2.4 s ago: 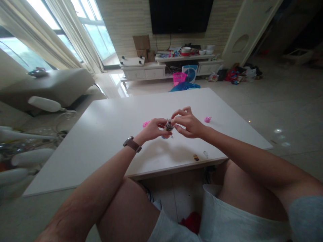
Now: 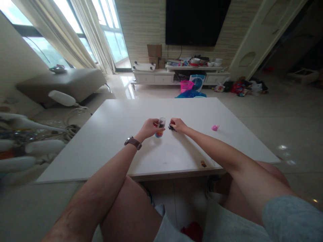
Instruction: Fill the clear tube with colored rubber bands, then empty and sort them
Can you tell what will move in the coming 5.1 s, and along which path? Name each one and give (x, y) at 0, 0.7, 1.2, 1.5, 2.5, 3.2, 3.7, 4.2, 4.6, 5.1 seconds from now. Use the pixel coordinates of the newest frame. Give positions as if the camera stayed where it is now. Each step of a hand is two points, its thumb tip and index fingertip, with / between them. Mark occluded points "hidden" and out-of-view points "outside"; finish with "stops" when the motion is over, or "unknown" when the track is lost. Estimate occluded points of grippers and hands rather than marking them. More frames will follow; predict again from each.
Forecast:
clear plastic tube: (160, 128) (161, 130) (167, 135) (169, 136) (172, 136) (172, 135) (173, 134) (173, 135) stops
bunch of black and white rubber bands: (171, 126) (173, 124) (176, 128) (175, 129) (177, 128) (176, 129) (177, 128) (178, 128) (177, 133) (179, 132)
left hand: (165, 129)/(162, 127) (166, 132)/(163, 129) (173, 137)/(173, 135) (174, 139)/(173, 137) (176, 139)/(175, 136) (177, 137)/(176, 134) (177, 137)/(176, 133) (178, 139)/(177, 135) (180, 141)/(177, 140) (179, 141)/(180, 137)
right hand: (171, 124)/(170, 124) (173, 126)/(172, 125) (179, 130)/(177, 130) (178, 133)/(176, 133) (180, 129)/(179, 130) (181, 128)/(177, 129) (181, 128)/(180, 128) (178, 134)/(175, 135) (176, 141)/(174, 142) (179, 129)/(177, 134)

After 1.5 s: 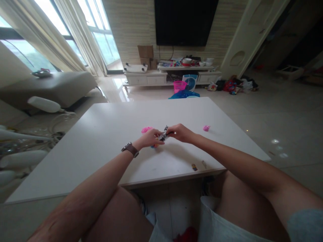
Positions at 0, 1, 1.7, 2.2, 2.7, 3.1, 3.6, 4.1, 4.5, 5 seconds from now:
clear plastic tube: (158, 141) (161, 140) (161, 139) (162, 138) (162, 140) (162, 141) (164, 141) (163, 142) (164, 141) (152, 132)
bunch of black and white rubber bands: (165, 132) (166, 132) (165, 133) (165, 132) (166, 132) (165, 137) (167, 136) (165, 137) (166, 137) (153, 129)
left hand: (164, 143)/(164, 140) (166, 143)/(165, 139) (166, 141)/(165, 137) (166, 141)/(165, 137) (167, 143)/(166, 139) (169, 146)/(166, 144) (168, 145)/(170, 141) (169, 147)/(166, 146) (168, 144)/(170, 139) (156, 133)/(154, 132)
right hand: (168, 136)/(166, 137) (169, 133)/(168, 133) (170, 132)/(165, 133) (169, 132)/(168, 132) (166, 139)/(164, 139) (164, 146)/(163, 146) (167, 133)/(166, 138) (163, 145)/(164, 148) (169, 128)/(169, 134) (170, 136)/(171, 129)

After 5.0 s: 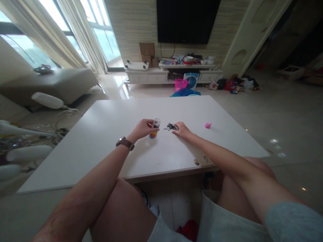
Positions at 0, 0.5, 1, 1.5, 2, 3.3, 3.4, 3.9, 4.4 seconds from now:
clear plastic tube: (155, 128) (154, 132) (159, 135) (164, 138) (165, 137) stops
bunch of black and white rubber bands: (172, 126) (171, 125) (180, 126) (173, 133) (171, 131) (171, 130) (171, 130) (171, 129) (171, 133)
left hand: (159, 129)/(157, 128) (158, 133)/(155, 132) (165, 137)/(164, 134) (170, 141)/(170, 136) (171, 140)/(170, 136) (172, 138)/(170, 135) (172, 138)/(169, 135) (171, 138)/(171, 133) (172, 140)/(172, 135)
right hand: (172, 133)/(173, 126) (172, 127)/(170, 127) (181, 125)/(179, 126) (175, 133)/(172, 135) (174, 132)/(171, 133) (180, 127)/(173, 123) (180, 129)/(170, 123) (177, 130)/(172, 127) (174, 137)/(171, 136)

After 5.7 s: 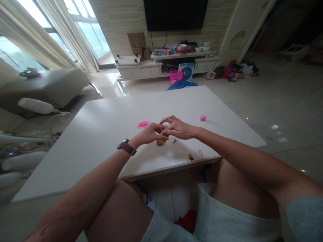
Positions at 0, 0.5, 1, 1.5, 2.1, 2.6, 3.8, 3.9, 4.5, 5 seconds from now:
clear plastic tube: (163, 136) (162, 133) (146, 126) (142, 127) (141, 128) (145, 129) (164, 134) (163, 135) (163, 135) (162, 139)
bunch of black and white rubber bands: (165, 131) (163, 129) (147, 122) hidden hidden hidden hidden hidden hidden hidden
few black and white rubber bands: (162, 122) (162, 122) (162, 122) (160, 124) (162, 121) (161, 121) (165, 127) (165, 129) (163, 130) hidden
left hand: (168, 139)/(166, 137) (165, 136)/(165, 131) (151, 127)/(150, 123) (147, 128)/(147, 125) (145, 129)/(145, 126) (149, 130)/(148, 128) (168, 137)/(168, 133) (168, 136)/(168, 132) (168, 139)/(168, 134) (169, 143)/(168, 140)
right hand: (162, 134)/(163, 139) (170, 119)/(169, 122) (172, 138)/(172, 139) (163, 124)/(164, 123) (165, 120)/(165, 121) (166, 121)/(164, 122) (167, 125)/(167, 127) (166, 126)/(167, 129) (164, 132)/(163, 136) (163, 138)/(164, 142)

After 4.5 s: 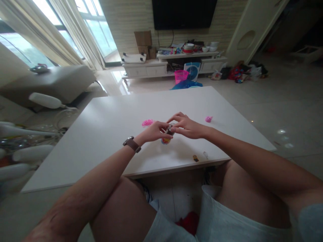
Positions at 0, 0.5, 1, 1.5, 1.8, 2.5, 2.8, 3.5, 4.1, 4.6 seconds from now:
clear plastic tube: (168, 134) (167, 138) (168, 135) (170, 131) (172, 131) (171, 134) (173, 132) (173, 131) (173, 129) (171, 129)
bunch of pink rubber bands: (147, 123) (147, 123) (147, 123) (147, 123) (147, 123) (152, 123) (152, 124) (156, 124) (161, 121) (168, 127)
left hand: (173, 138)/(173, 134) (174, 142)/(173, 139) (173, 139)/(172, 136) (158, 130)/(157, 119) (143, 125)/(142, 123) (148, 124)/(148, 124) (147, 122)/(147, 122) (151, 121)/(149, 121) (159, 121)/(155, 121) (166, 126)/(163, 127)
right hand: (170, 131)/(168, 135) (169, 137)/(169, 141) (169, 133)/(169, 136) (171, 129)/(171, 121) (172, 130)/(170, 121) (172, 133)/(167, 125) (173, 130)/(169, 122) (171, 131)/(169, 123) (168, 127)/(168, 125) (167, 131)/(165, 126)

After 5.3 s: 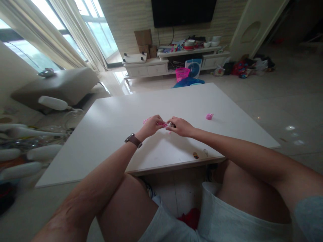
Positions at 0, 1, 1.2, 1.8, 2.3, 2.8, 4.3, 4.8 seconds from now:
clear plastic tube: (172, 126) (172, 126) (172, 127) (173, 126) (176, 134) stops
bunch of pink rubber bands: (163, 124) (166, 125) (166, 127) (169, 126) (169, 127) hidden (169, 128) (169, 128)

